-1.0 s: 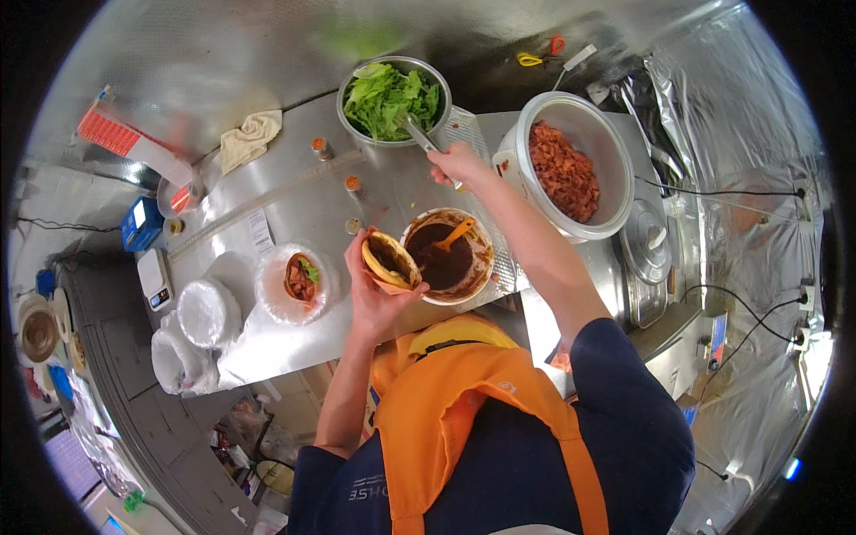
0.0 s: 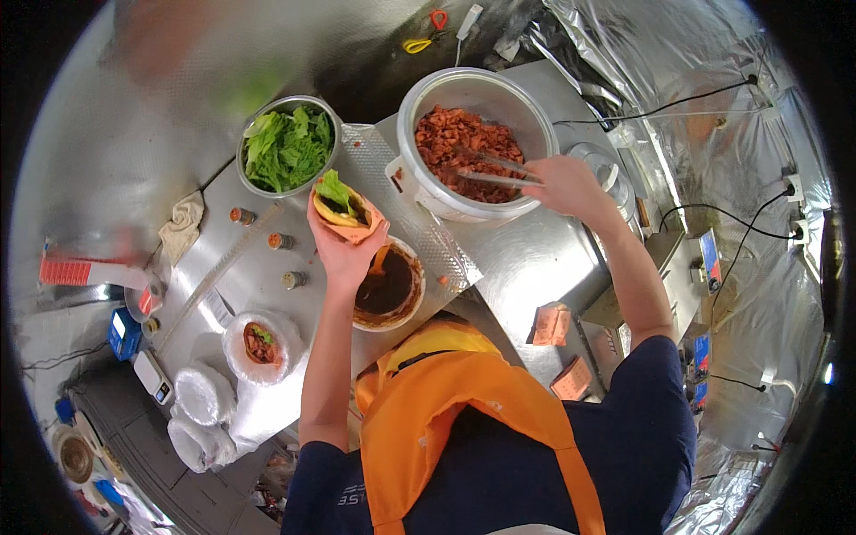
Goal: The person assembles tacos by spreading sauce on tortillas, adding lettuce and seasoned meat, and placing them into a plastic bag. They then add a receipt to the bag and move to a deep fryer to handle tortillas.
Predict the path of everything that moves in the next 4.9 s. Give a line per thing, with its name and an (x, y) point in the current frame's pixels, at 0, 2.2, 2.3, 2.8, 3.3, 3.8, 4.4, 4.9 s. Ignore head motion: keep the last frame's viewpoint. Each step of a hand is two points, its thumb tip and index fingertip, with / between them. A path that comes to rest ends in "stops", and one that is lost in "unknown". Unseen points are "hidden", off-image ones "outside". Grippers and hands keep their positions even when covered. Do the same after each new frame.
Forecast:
metal tongs: (498, 170) (473, 155) (486, 161) (551, 142) (518, 151) (554, 137) (526, 157) (313, 272)
taco in orange paper sleeve: (344, 211) (368, 139) (374, 139) (424, 127) (456, 126) (448, 124) (448, 147) (276, 259)
left hand: (382, 225)/(320, 188) (403, 159)/(334, 110) (403, 160)/(336, 112) (446, 152)/(387, 94) (479, 150)/(435, 91) (468, 146)/(426, 91) (474, 173)/(421, 109) (312, 261)/(246, 241)
right hand: (522, 183)/(529, 170) (505, 180)/(517, 178) (514, 182)/(526, 181) (584, 189)/(584, 188) (555, 188)/(563, 190) (585, 184)/(581, 183) (557, 221)/(572, 191) (411, 305)/(376, 273)

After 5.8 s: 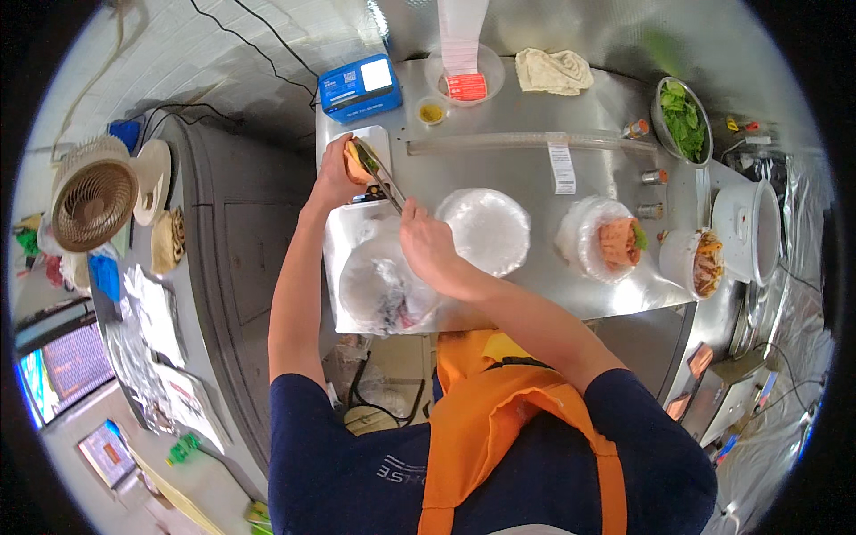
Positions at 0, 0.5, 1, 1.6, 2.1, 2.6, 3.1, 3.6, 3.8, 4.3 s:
metal tongs: (385, 183) (406, 187) (412, 180) (385, 181) (601, 232) (791, 246) (754, 239) (693, 269) (634, 272) (779, 299)
taco in orange paper sleeve: (360, 162) (362, 157) (356, 158) (361, 163) (508, 182) (583, 238) (562, 229) (590, 233) (594, 236) (632, 248)
left hand: (367, 186)/(352, 135) (371, 189)/(344, 126) (358, 181)/(334, 122) (361, 187)/(352, 131) (532, 219)/(490, 146) (584, 259)/(577, 213) (560, 250)/(550, 199) (585, 253)/(574, 204) (594, 261)/(576, 209) (670, 326)/(685, 307)
right hand: (416, 234)/(414, 202) (411, 219)/(423, 197) (417, 213)/(428, 192) (412, 235)/(412, 199) (600, 290)/(622, 250) (782, 273)/(788, 263) (754, 255)/(753, 255) (710, 309)/(705, 303) (652, 307)/(652, 290) (769, 324)/(773, 312)

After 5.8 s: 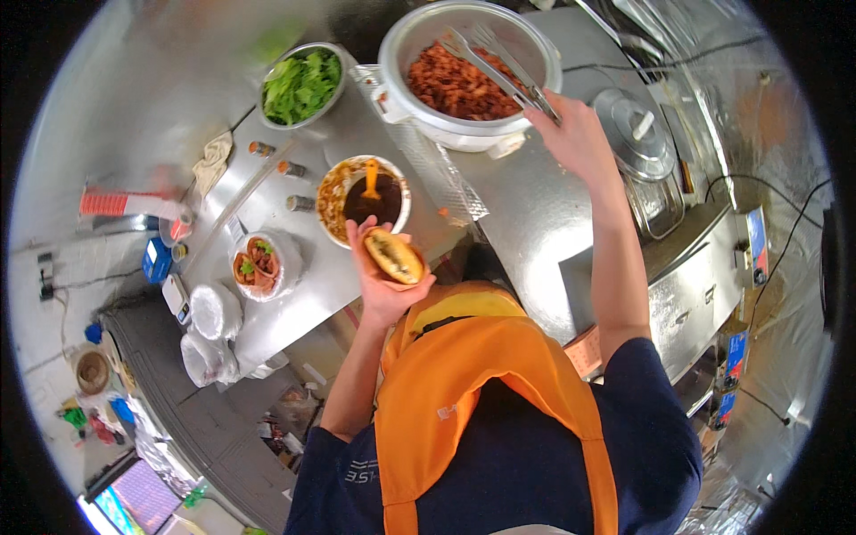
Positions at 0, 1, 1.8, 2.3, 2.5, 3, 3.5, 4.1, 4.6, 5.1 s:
metal tongs: (502, 72) (486, 85) (486, 85) (486, 85) (486, 85) (486, 85) (416, 60) (343, 90) (334, 70) (322, 93)
taco in orange paper sleeve: (393, 258) (334, 257) (329, 217) (319, 221) (316, 223) (293, 244) (299, 235) (295, 227) (291, 161) (291, 227)
orange sauce brush: (370, 181) (376, 177) (356, 183) (336, 177) (334, 178) (351, 183) stops
left hand: (431, 278)/(354, 220) (366, 271)/(319, 236) (361, 233)/(306, 193) (352, 235)/(301, 198) (347, 235)/(297, 201) (325, 252)/(277, 233) (338, 244)/(287, 222) (337, 234)/(291, 216) (320, 161)/(276, 158) (324, 222)/(281, 221)
right hand: (529, 109)/(542, 92) (368, 168)/(373, 179) (330, 191)/(349, 200) (308, 188)/(334, 195) (302, 195)/(329, 200) (393, 120)/(414, 114) (444, 96)/(452, 98) (359, 104)/(365, 114) (352, 83)/(359, 92) (325, 100)/(334, 106)

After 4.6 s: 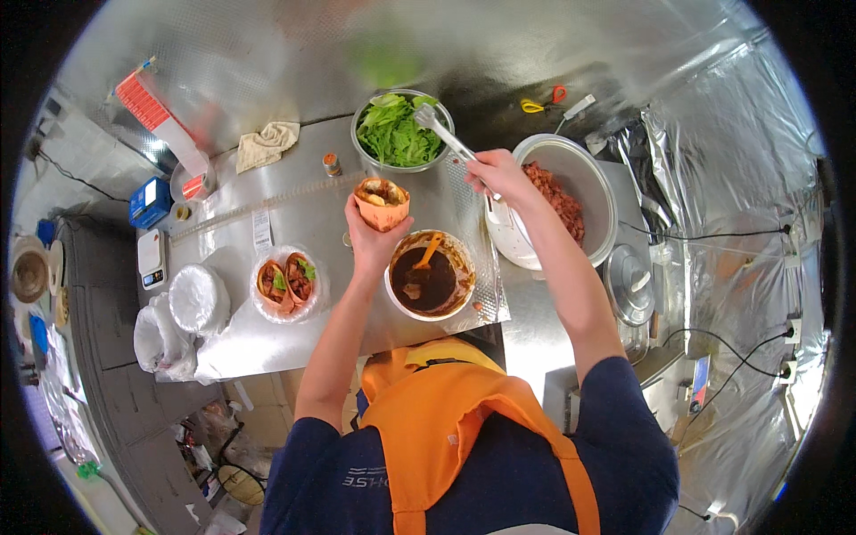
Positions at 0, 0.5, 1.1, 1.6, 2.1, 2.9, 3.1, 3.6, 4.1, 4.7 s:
metal tongs: (452, 142) (415, 149) (439, 180) (434, 241) (464, 242) (533, 198) (531, 201) (604, 219) (597, 233) (611, 227)
taco in orange paper sleeve: (383, 203) (357, 269) (365, 197) (375, 202) (391, 205) (447, 211) (457, 211) (521, 183) (568, 187) (548, 178)
left hand: (409, 219)/(361, 190) (390, 278)/(338, 254) (393, 209)/(337, 184) (396, 223)/(357, 166) (415, 225)/(377, 174) (464, 235)/(437, 183) (475, 235)/(451, 186) (530, 209)/(506, 146) (573, 219)/(556, 147) (554, 205)/(548, 150)
right hand: (467, 165)/(466, 176) (418, 158)/(420, 168) (464, 216)/(448, 218) (471, 287)/(472, 280) (502, 282)/(502, 288) (551, 224)/(559, 225) (551, 224)/(560, 223) (619, 250)/(616, 260) (613, 278)/(614, 273) (636, 272)/(635, 267)

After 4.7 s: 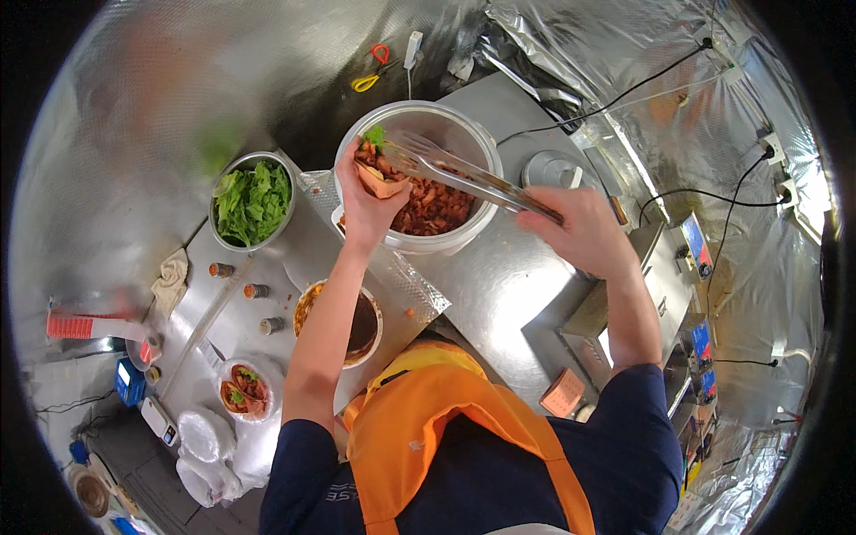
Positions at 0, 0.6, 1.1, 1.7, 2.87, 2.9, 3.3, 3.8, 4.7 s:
metal tongs: (471, 179) (418, 198) (431, 190) (446, 178) (413, 214) (407, 210) (251, 355) (192, 475) (166, 419)
taco in orange paper sleeve: (381, 166) (342, 221) (344, 220) (330, 213) (334, 204) (331, 209) (232, 341) (189, 470) (157, 407)
left hand: (408, 186)/(361, 140) (369, 239)/(310, 195) (371, 237)/(314, 194) (358, 226)/(293, 188) (366, 211)/(305, 180) (363, 214)/(301, 184) (266, 339)/(210, 319) (203, 460)/(172, 470) (172, 415)/(147, 397)
right hand: (523, 219)/(525, 209) (448, 213)/(462, 210) (463, 207)/(476, 204) (475, 199)/(482, 190) (469, 242)/(466, 218) (467, 242)/(462, 216) (331, 353)/(288, 341) (219, 476)/(195, 471) (185, 435)/(179, 421)

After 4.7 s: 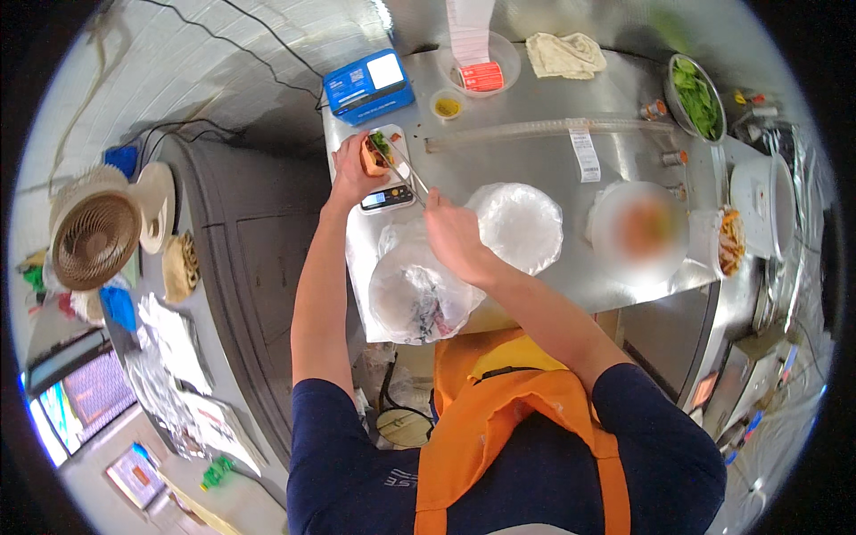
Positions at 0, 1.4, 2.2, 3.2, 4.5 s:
metal tongs: (409, 177) (448, 169) (410, 196) (737, 231) (786, 260)
taco in orange paper sleeve: (377, 154) (367, 157) (374, 159) (596, 237) (601, 224)
left hand: (386, 177)/(368, 131) (366, 171)/(331, 117) (387, 181)/(357, 124) (622, 257)/(574, 206) (611, 247)/(596, 198)
right hand: (430, 217)/(436, 193) (463, 209)/(470, 216) (434, 238)/(443, 239) (740, 260)/(742, 242) (766, 297)/(761, 293)

